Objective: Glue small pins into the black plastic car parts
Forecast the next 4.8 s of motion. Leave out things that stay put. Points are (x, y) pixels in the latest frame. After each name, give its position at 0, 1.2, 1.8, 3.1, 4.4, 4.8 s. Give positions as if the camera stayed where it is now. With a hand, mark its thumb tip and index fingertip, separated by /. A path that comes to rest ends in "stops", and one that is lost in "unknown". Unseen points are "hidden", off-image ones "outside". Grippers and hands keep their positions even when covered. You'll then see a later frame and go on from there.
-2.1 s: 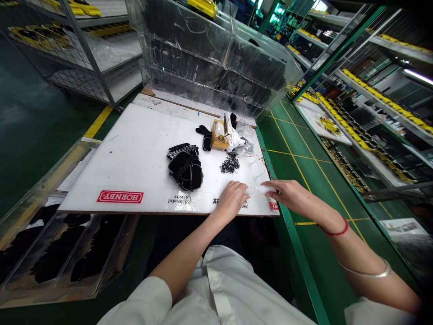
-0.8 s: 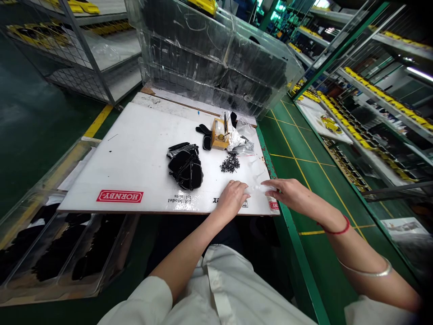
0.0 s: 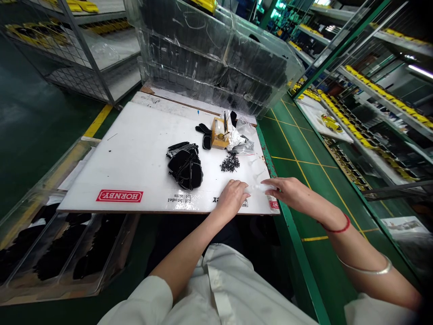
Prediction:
small translucent glue bottle: (262, 187) (263, 187) (263, 187) (263, 188) (270, 181) (264, 188)

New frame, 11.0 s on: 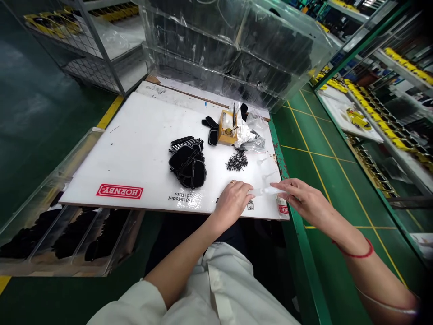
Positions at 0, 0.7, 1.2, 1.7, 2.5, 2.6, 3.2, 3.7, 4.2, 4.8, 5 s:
small translucent glue bottle: (273, 190) (271, 189) (273, 190) (278, 194) (246, 190) (246, 187) (260, 184) (261, 186) (270, 178) (284, 173) (287, 171)
pointed translucent nozzle cap: (265, 177) (265, 177) (265, 177) (265, 177) (270, 177) (267, 174) (283, 176) (279, 177) (293, 168) (315, 154) (315, 149)
left hand: (255, 196)/(254, 191) (255, 197)/(254, 191) (254, 196)/(254, 191) (254, 197)/(254, 189) (251, 195)/(250, 188) (250, 191)/(249, 184) (263, 190)/(264, 184) (265, 190)/(269, 183) (269, 186)/(269, 165) (283, 189)/(278, 158) (287, 188)/(282, 156)
right hand: (284, 195)/(271, 185) (283, 194)/(269, 184) (283, 195)/(270, 185) (281, 200)/(276, 192) (276, 181)/(274, 176) (269, 179)/(269, 173) (282, 183)/(278, 168) (276, 183)/(271, 173) (289, 177)/(285, 157) (307, 162)/(299, 146) (305, 154)/(301, 142)

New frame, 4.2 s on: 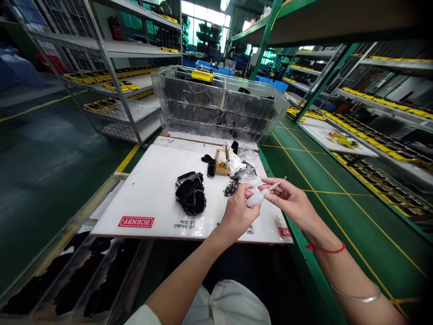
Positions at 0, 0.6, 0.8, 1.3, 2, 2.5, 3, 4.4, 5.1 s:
small translucent glue bottle: (255, 199) (262, 193) (263, 191) (264, 179) (294, 261) (268, 300) hidden hidden hidden
pointed translucent nozzle cap: (270, 189) (278, 176) (278, 173) (280, 165) (310, 257) hidden hidden hidden hidden
pointed translucent nozzle cap: (255, 187) (255, 187) (255, 187) (255, 187) (255, 187) (255, 187) (255, 187) (265, 201) (259, 212)
left hand: (257, 206)/(253, 188) (265, 206)/(257, 182) (266, 205)/(258, 180) (257, 198)/(248, 175) (231, 207)/(228, 197) (231, 210)/(232, 202) (230, 211)/(233, 203) (255, 224)/(255, 212) (255, 220)/(255, 214)
right hand: (267, 196)/(263, 181) (272, 183)/(268, 172) (269, 177)/(269, 169) (271, 168)/(273, 164) (305, 252)/(300, 251) (273, 286)/(273, 286) (263, 285)/(265, 284) (264, 202)/(262, 200) (258, 214)/(255, 211)

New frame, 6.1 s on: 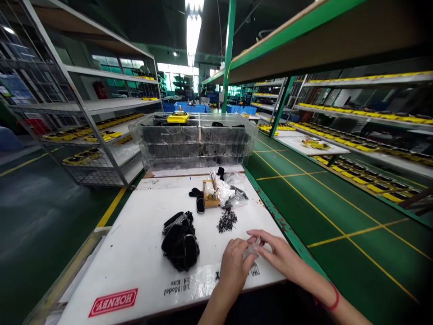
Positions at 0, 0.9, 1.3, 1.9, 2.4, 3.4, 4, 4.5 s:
small translucent glue bottle: (250, 250) (270, 241) (276, 244) (265, 237) (269, 251) (273, 281) (253, 222) (241, 211)
pointed translucent nozzle cap: (258, 242) (275, 220) (282, 222) (272, 220) (274, 231) (280, 268) (256, 212) (240, 204)
left hand: (254, 253)/(256, 247) (281, 249)/(279, 243) (290, 253)/(291, 256) (272, 243)/(269, 230) (279, 260)/(277, 256) (281, 295)/(269, 267) (230, 258)/(237, 257) (231, 267)/(239, 265)
right hand: (256, 246)/(248, 231) (274, 226)/(272, 219) (284, 229)/(272, 219) (271, 226)/(268, 212) (275, 237)/(261, 233) (274, 279)/(264, 263) (242, 219)/(242, 218) (231, 210)/(231, 210)

